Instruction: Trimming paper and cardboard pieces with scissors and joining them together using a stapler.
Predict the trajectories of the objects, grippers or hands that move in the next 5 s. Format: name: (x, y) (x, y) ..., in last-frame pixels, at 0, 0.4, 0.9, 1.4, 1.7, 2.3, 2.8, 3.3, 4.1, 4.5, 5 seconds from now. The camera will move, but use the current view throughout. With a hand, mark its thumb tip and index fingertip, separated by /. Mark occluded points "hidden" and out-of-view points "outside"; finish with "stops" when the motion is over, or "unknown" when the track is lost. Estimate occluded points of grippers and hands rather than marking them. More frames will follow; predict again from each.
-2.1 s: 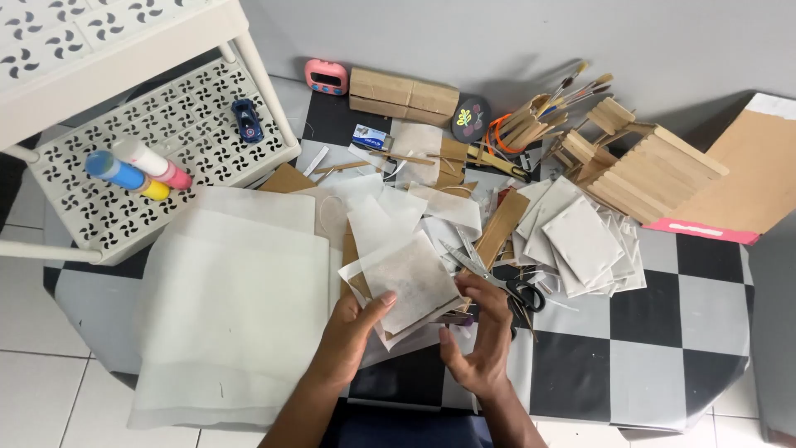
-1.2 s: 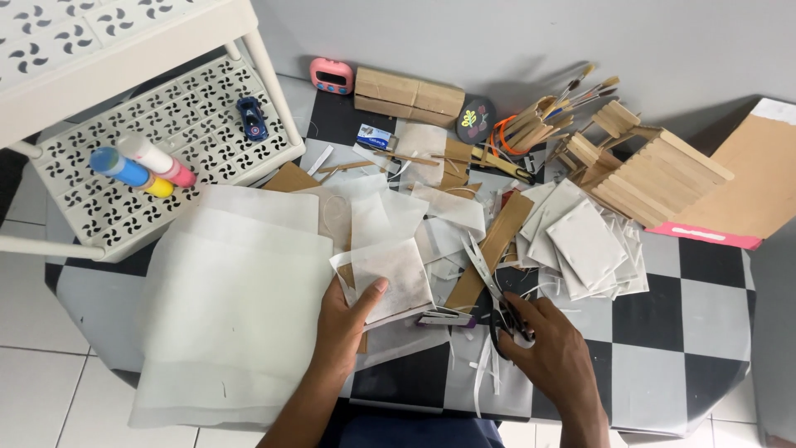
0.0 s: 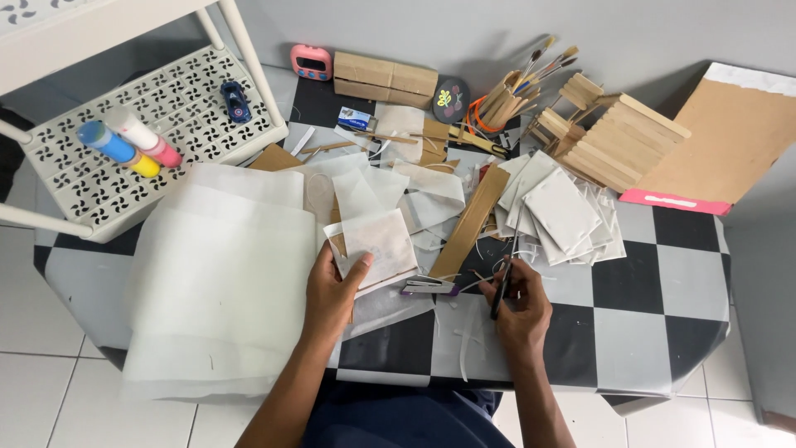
cardboard square covered in white paper: (376, 251) (374, 236) (381, 221) (379, 221) (394, 232) (403, 238) (403, 237) (403, 239) (402, 243) stops
black-handled scissors: (507, 271) (470, 305) (454, 296) (455, 294) (454, 287) stops
left hand: (371, 258)/(357, 237) (362, 238)/(352, 216) (369, 224)/(354, 197) (367, 227)/(352, 200) (383, 240)/(376, 214) (392, 246)/(388, 222) (391, 246)/(390, 223) (393, 249)/(389, 226) (393, 251)/(388, 227) (395, 255)/(390, 232) (397, 256)/(394, 237)
right hand: (480, 284)/(509, 259) (484, 348)/(451, 315) (481, 337)/(442, 319) (485, 336)/(443, 319) (492, 326)/(441, 313) (502, 316)/(436, 309) (500, 315)/(441, 313) (495, 318)/(446, 314) (503, 320)/(442, 314) (507, 319)/(437, 312) (491, 319)/(445, 315)

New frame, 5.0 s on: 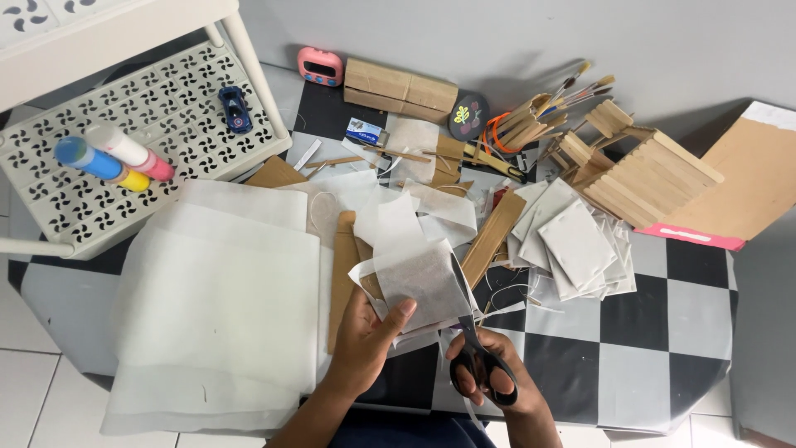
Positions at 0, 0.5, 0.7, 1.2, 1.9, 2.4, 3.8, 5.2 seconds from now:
cardboard square covered in white paper: (415, 289) (420, 297) (419, 297) (424, 301) (407, 304) (396, 303) (409, 310) (392, 281)
black-handled scissors: (470, 335) (475, 334) (476, 336) (477, 333) (497, 311) (553, 305) (474, 298) (485, 279)
white paper offcut: hidden hidden hidden hidden (433, 261) (483, 296) (475, 363) (475, 363)
left hand: (407, 303)/(403, 273) (413, 310)/(408, 278) (412, 310)/(407, 276) (418, 313)/(415, 285) (421, 318)/(392, 279) (388, 303)/(382, 272) (367, 293)/(387, 317) (395, 312)/(383, 273)
right hand: (504, 379)/(451, 359) (516, 382)/(453, 355) (513, 382)/(454, 355) (510, 376)/(444, 328) (467, 347)/(483, 301) (510, 310)/(533, 294) (453, 318)/(463, 280) (461, 310)/(459, 290)

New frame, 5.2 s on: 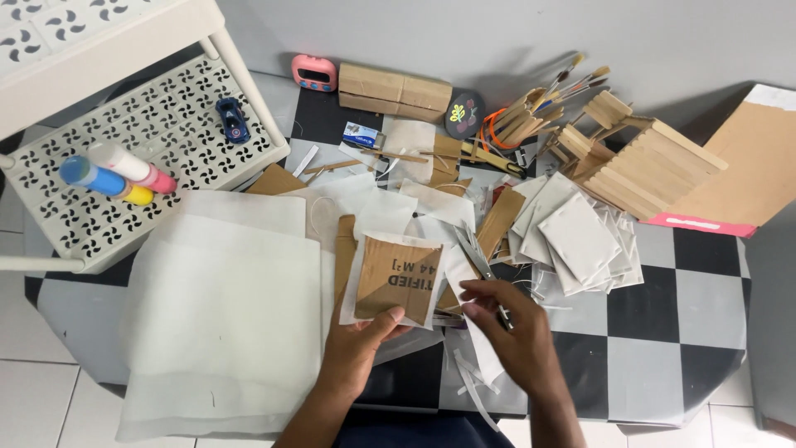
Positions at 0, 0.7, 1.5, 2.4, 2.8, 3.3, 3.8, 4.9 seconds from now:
cardboard square covered in white paper: (396, 281) (410, 307) (392, 308) (395, 315) (396, 314) (387, 303) (400, 342) (402, 351)
left hand: (399, 313)/(386, 274) (421, 315)/(414, 284) (404, 311)/(397, 292) (405, 320)/(399, 297) (407, 319)/(399, 291) (393, 308)/(389, 288) (379, 314)/(392, 305) (399, 318)/(402, 320)
right hand: (465, 308)/(462, 288) (446, 300)/(449, 301) (433, 307)/(425, 299) (427, 316)/(434, 317) (429, 314)/(435, 313) (421, 312)/(421, 302) (421, 315)/(420, 309) (410, 314)/(410, 314)

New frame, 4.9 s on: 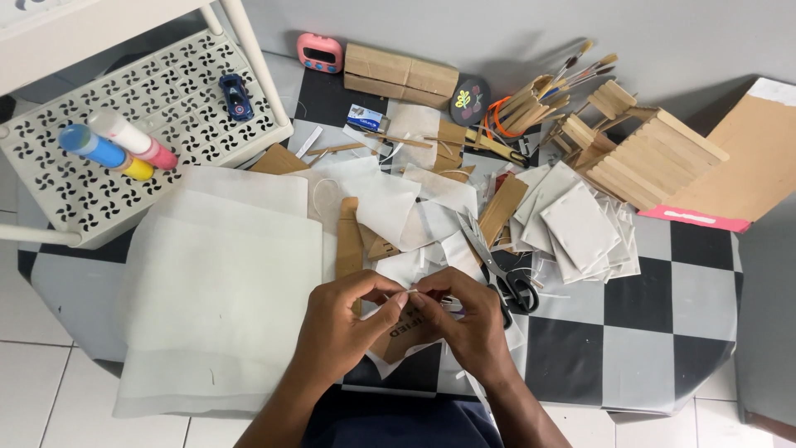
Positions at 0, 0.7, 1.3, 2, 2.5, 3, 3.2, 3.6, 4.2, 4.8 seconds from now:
cardboard square covered in white paper: (405, 331) (406, 328) (403, 276) (407, 306) (412, 309) (381, 261) (378, 259) (356, 257) (356, 265) (357, 278)
small purple stapler: hidden hidden hidden hidden hidden (431, 304) (431, 304) (436, 299) (446, 294) (435, 295)
left hand: (404, 298)/(406, 301) (405, 291)/(412, 283) (407, 300)/(423, 281) (417, 308)/(416, 300) (407, 309)/(402, 302) (421, 292)/(416, 250) (424, 285)/(357, 208) (401, 278)/(369, 241) (400, 286)/(393, 254) (404, 292)/(399, 268)
right hand: (414, 295)/(414, 295) (415, 291)/(412, 284) (423, 303)/(430, 287) (423, 310)/(428, 309) (418, 309)/(424, 310) (449, 280)/(439, 285) (443, 280)/(437, 285) (451, 270)/(436, 274) (434, 305)/(433, 274) (421, 310)/(428, 276)

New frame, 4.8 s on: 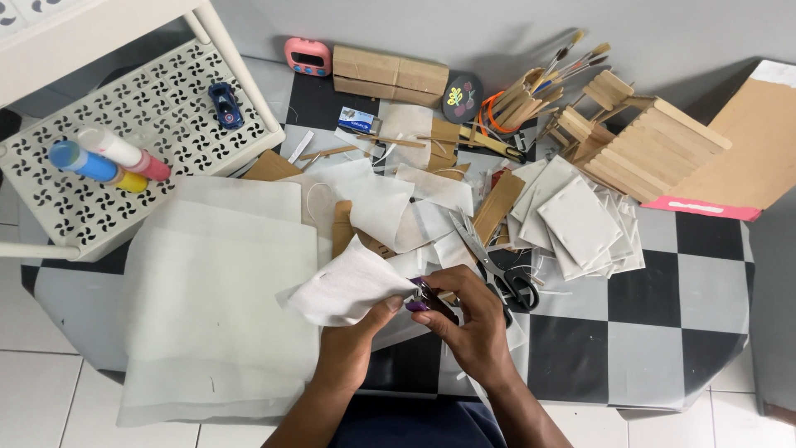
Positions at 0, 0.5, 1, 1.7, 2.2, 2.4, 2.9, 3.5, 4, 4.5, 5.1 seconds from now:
cardboard square covered in white paper: (351, 285) (350, 289) (349, 288) (369, 262) (382, 256) (363, 248) (397, 273) (444, 263) (430, 311) (433, 318) (385, 265)
small purple stapler: (429, 300) (428, 301) (429, 306) (429, 287) (440, 280) (460, 270) (473, 281) (517, 290) (501, 326) (475, 339) (472, 310)
left hand: (398, 297)/(393, 273) (397, 300)/(394, 279) (397, 305)/(392, 279) (433, 301)/(432, 257) (398, 286)/(381, 246) (378, 275)/(363, 246) (405, 290)/(398, 261) (383, 278)/(337, 227) (442, 318)/(437, 308) (434, 320)/(426, 317) (427, 297)/(426, 302)
right hand: (414, 316)/(421, 281) (415, 317)/(422, 288) (418, 321)/(418, 291) (434, 298)/(428, 277) (437, 288)/(438, 273) (473, 275)/(463, 253) (443, 278)/(450, 281) (489, 279)/(494, 273) (456, 321)/(469, 310) (442, 326)/(446, 321) (434, 303)/(435, 309)

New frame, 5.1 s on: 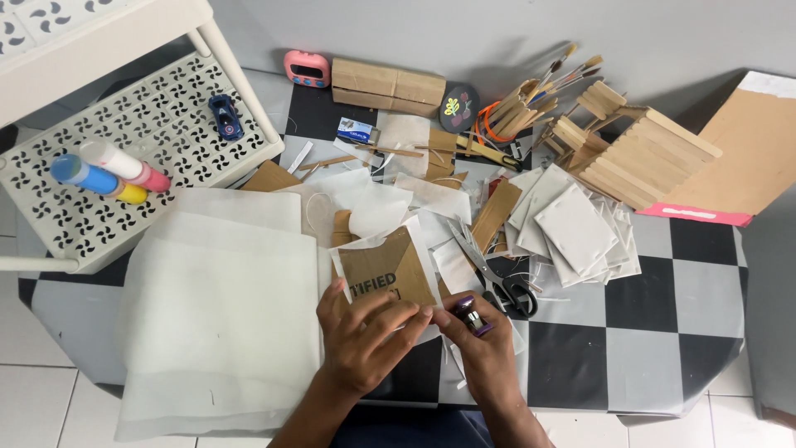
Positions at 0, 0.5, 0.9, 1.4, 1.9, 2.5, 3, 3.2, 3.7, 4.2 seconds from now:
cardboard square covered in white paper: (386, 274) (388, 265) (376, 285) (373, 285) (359, 283) (364, 280) (383, 291) (381, 297) (360, 284) (371, 286)
small purple stapler: (471, 317) (472, 308) (462, 315) (458, 320) (421, 334) (457, 314) (467, 302) (452, 314) (434, 320) (469, 289)
left hand: (427, 306)/(427, 311) (428, 324)/(421, 293) (419, 305)/(390, 277) (417, 304)/(383, 276) (407, 300)/(377, 281) (409, 301)/(377, 270) (414, 323)/(394, 284) (410, 312)/(407, 300) (394, 299)/(384, 280) (404, 304)/(400, 288)
right hand: (434, 311)/(435, 317) (441, 302)/(442, 310) (429, 302)/(433, 300) (426, 302)/(432, 303) (415, 304)/(414, 300) (421, 304)/(429, 298) (435, 289)/(440, 294) (433, 289)/(439, 296) (420, 294)/(420, 291) (437, 285)/(436, 293)

